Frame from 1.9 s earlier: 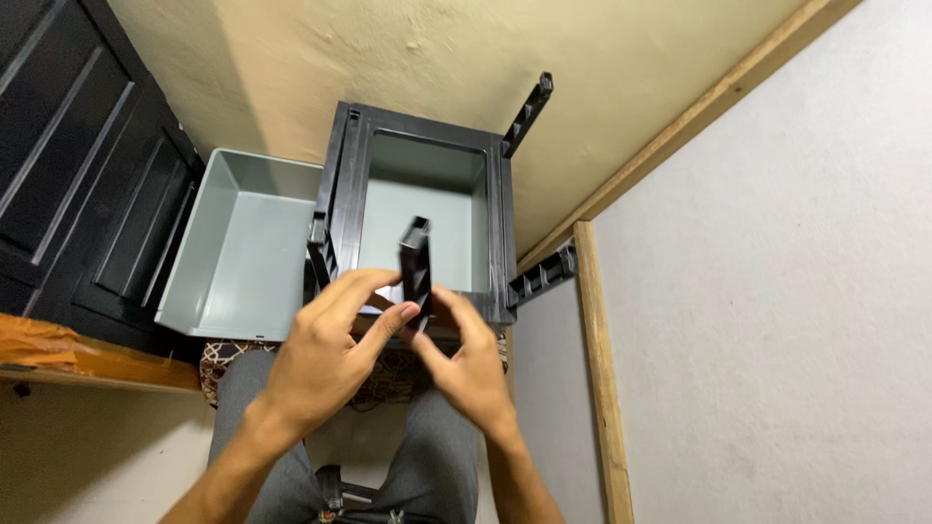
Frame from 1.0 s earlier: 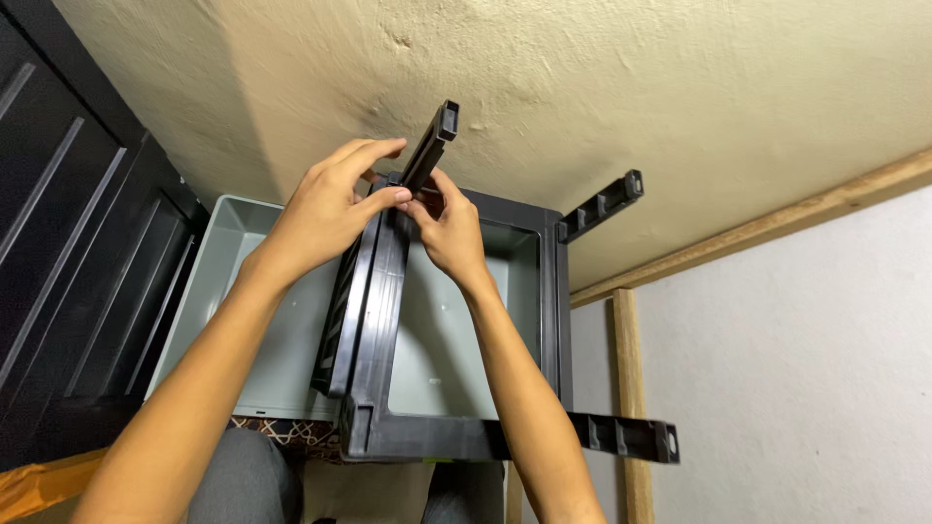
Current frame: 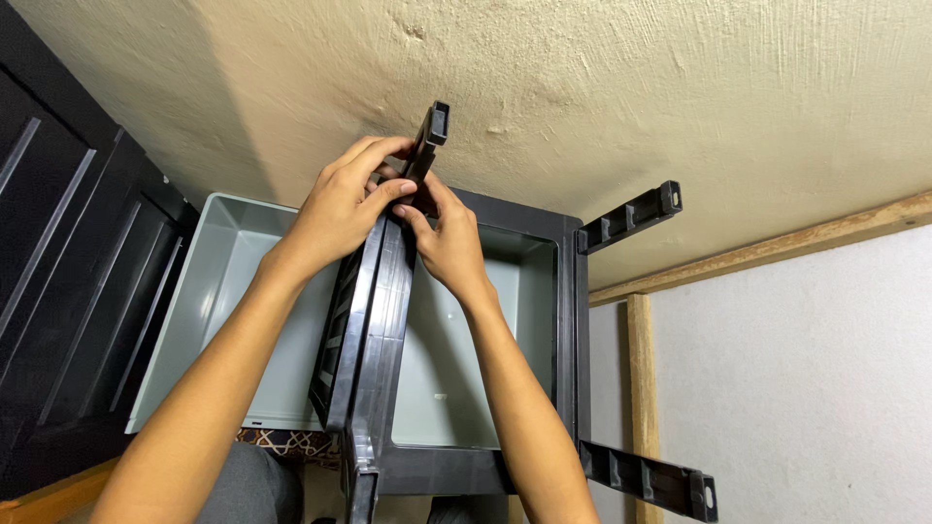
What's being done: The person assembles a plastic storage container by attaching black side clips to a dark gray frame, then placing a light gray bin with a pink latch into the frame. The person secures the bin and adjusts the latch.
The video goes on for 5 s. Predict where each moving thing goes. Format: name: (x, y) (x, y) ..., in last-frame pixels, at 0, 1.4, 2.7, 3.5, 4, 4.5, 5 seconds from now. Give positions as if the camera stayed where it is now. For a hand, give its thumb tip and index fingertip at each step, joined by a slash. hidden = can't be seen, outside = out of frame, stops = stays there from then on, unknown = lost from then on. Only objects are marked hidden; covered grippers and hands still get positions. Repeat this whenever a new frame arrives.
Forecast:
black plastic support post: (427, 148) (410, 152) (408, 167) stops
black ribbed lid: (345, 323) (345, 323) (345, 323) (365, 342) (360, 326) (356, 314) (323, 348)
left hand: (409, 184)/(410, 142) (394, 189)/(395, 147) outside/(326, 498) (351, 429)/(338, 394) (342, 419)/(329, 394) (343, 405)/(323, 383) (311, 426)/(288, 423)
right hand: (402, 207)/(408, 164) (391, 211)/(409, 170) outside outside outside outside outside

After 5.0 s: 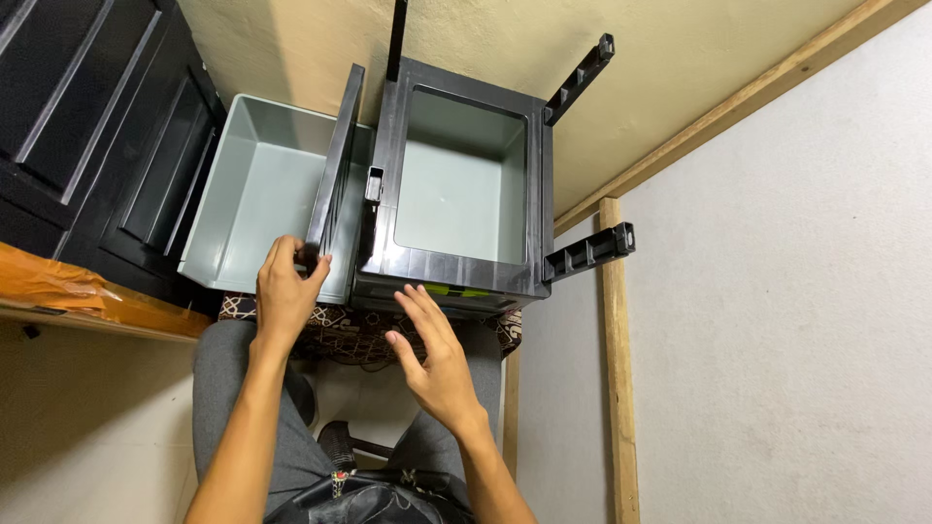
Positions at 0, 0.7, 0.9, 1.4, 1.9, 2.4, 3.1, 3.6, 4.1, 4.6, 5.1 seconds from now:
black ribbed lid: (333, 182) (277, 240) (246, 325) (233, 455) (418, 430) (680, 477) (697, 367) (644, 284) (621, 255) (592, 219) (570, 221)
gray drawer front with pink latch: hidden hidden hidden (511, 292) (511, 292) (511, 292) (511, 292) (506, 275) (497, 280) (509, 301) (510, 317)
left hand: (325, 256)/(306, 252) (255, 288)/(236, 283) (202, 326)/(174, 320) (76, 469)/(55, 448) (283, 400)/(284, 376) (537, 375)/(539, 351) (578, 375)/(566, 353) (540, 326)/(514, 314) (513, 330)/(507, 321) (523, 351)/(513, 345) (511, 376)/(508, 362)
right hand: (389, 337)/(397, 295) (387, 361)/(392, 323) (377, 373)/(380, 333) (379, 373)/(399, 319) (561, 389)/(564, 367) outside (719, 411)/(747, 410) (639, 323)/(657, 311) (611, 306)/(627, 295) (576, 285)/(588, 276) (551, 279)/(564, 273)

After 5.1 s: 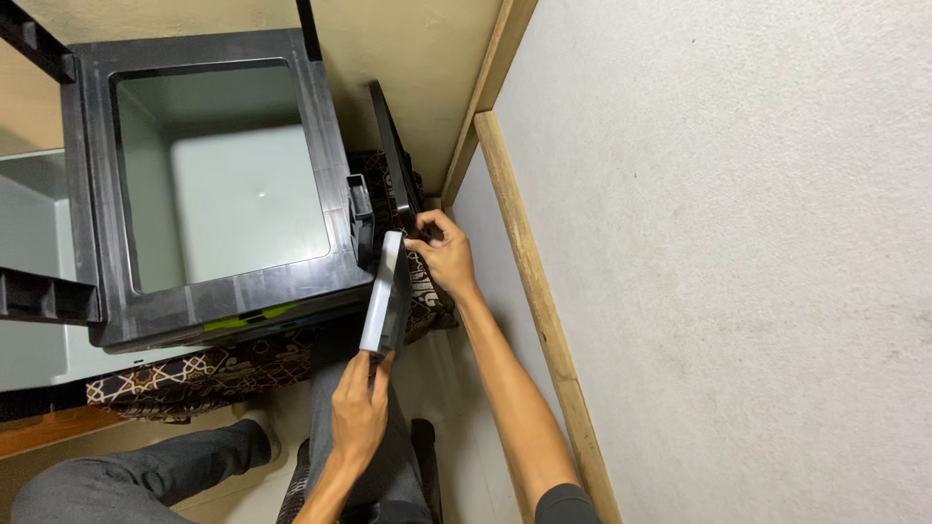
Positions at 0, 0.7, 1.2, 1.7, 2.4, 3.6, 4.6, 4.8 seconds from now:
black ribbed lid: (396, 167) (378, 144) (403, 144) (446, 172) (446, 162) stops
gray drawer front with pink latch: (387, 294) (379, 311) (381, 314) (392, 308) (400, 316) (281, 399) (215, 373) (211, 333)
left hand: (383, 367)/(379, 352) (366, 389)/(370, 371) (366, 392)/(371, 375) (381, 380)/(382, 359) (386, 371)/(376, 352) (163, 434)/(203, 388) (110, 478)/(76, 434) (143, 440)/(100, 407)
right hand: (405, 241)/(415, 229) (396, 236)/(405, 226) (436, 220)/(454, 202) (487, 232)/(505, 220) (494, 256)/(516, 242) (351, 500)/(341, 456) (296, 418)/(246, 407) (276, 451)/(213, 423)

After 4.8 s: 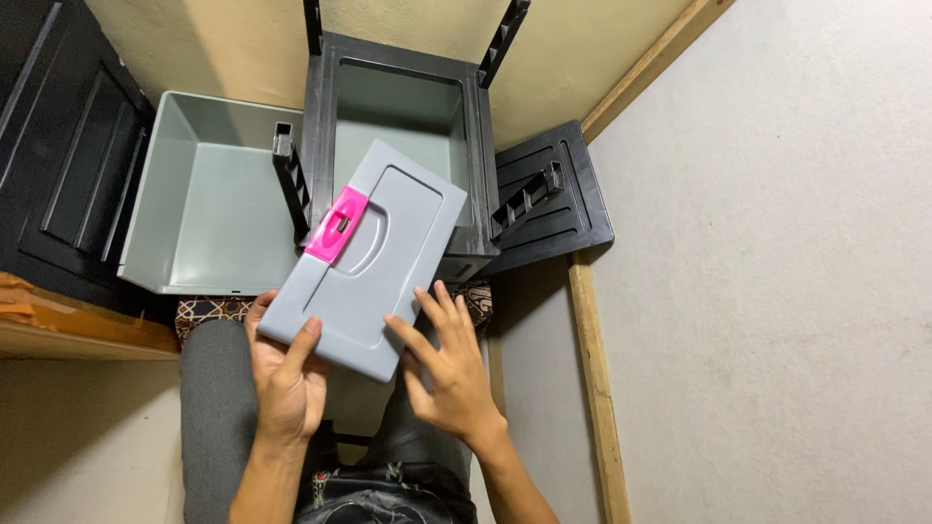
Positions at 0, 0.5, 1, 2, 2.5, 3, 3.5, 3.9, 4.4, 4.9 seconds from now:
gray drawer front with pink latch: (367, 259) (411, 232) (437, 216) (444, 210) stops
gray-green plastic drawer bin: (216, 196) (216, 196) (216, 196) (216, 196) (216, 196) (207, 192) (196, 223) (185, 271) (173, 363) (262, 428)
left hand: (314, 324)/(279, 291) (359, 294)/(331, 263) (372, 277)/(360, 244) (178, 302)/(142, 289) (165, 288)/(124, 275) (143, 284)/(134, 283) (122, 307)/(115, 309) (89, 325)/(86, 329) (43, 368)/(34, 383) (143, 407)/(133, 390)
right hand: (409, 362)/(387, 318) (393, 350)/(395, 301) (414, 311)/(418, 276) (260, 338)/(279, 298) (266, 310)/(302, 284) (273, 310)/(300, 284) (287, 323)/(301, 295) (298, 344)/(298, 309) (311, 363)/(302, 322) (384, 380)/(377, 346)

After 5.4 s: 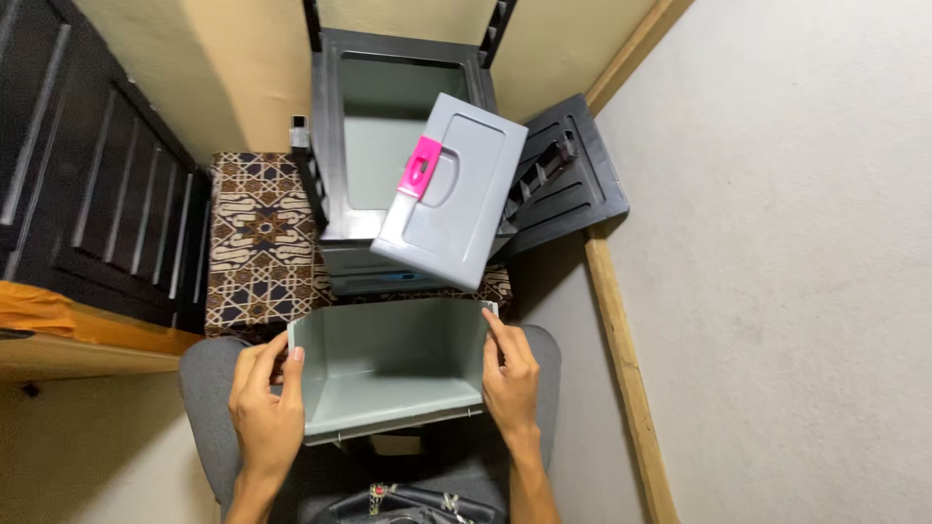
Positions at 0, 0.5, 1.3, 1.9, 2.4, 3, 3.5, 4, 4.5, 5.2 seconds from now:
gray drawer front with pink latch: (450, 191) (450, 191) (450, 191) (458, 186) (450, 178) (425, 262) (427, 285) (424, 295) (419, 308) (442, 338)
gray-green plastic drawer bin: (393, 368) (426, 346) (434, 320) (425, 324) stops
left hand: (297, 348)/(290, 329) (331, 314)/(323, 300) (341, 291)/(334, 273) (390, 308)/(381, 295) (391, 273)/(373, 268) (289, 293)/(272, 245) (289, 298)/(269, 239) (292, 348)/(285, 328) (290, 359)/(281, 346) (335, 352)/(309, 299)
right hand: (489, 337)/(486, 308) (518, 310)/(520, 285) (525, 315)/(520, 286) (477, 265)/(514, 234) (452, 282)/(472, 243) (559, 270)/(556, 239) (554, 313)/(557, 275) (557, 321)/(581, 286) (552, 333)/(573, 301) (576, 347)/(588, 312)

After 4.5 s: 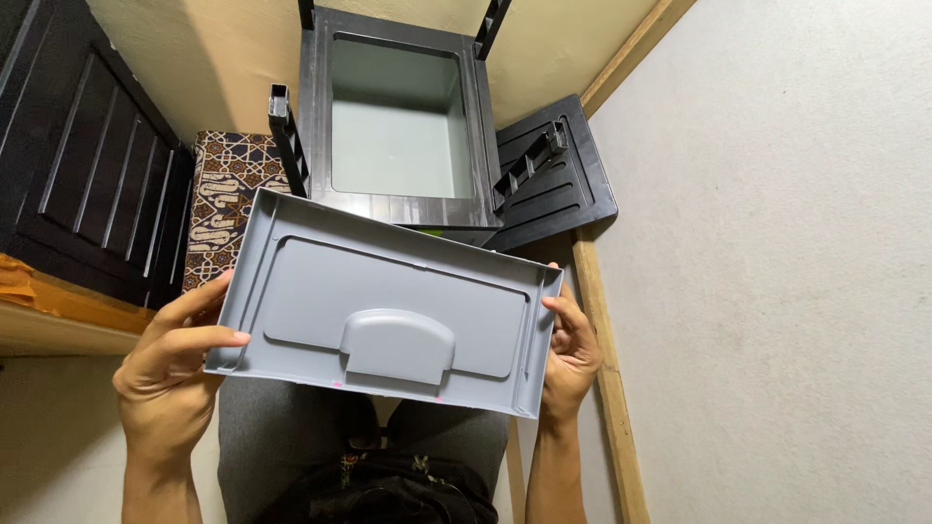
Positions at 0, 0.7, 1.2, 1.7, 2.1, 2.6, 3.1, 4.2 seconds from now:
gray drawer front with pink latch: (390, 306) (413, 336) (404, 311) (410, 304) (472, 295) (527, 305) (524, 317) (393, 312)
gray-green plastic drawer bin: (394, 321) (394, 321) (394, 321) (394, 321) (389, 327) (391, 387) stops
left hand: (249, 351)/(239, 336) (297, 345)/(274, 291) (312, 286)/(282, 255) (312, 313)/(282, 276) (324, 322)/(300, 280) (346, 330)/(333, 303) (394, 339)/(374, 288) (294, 344)/(273, 305)
right hand: (523, 335)/(544, 304) (545, 349)/(560, 315) (515, 315)/(526, 295) (510, 310)/(516, 284) (513, 323)/(530, 290) (632, 354)/(649, 321) (662, 372)/(659, 340) (521, 323)/(516, 296)

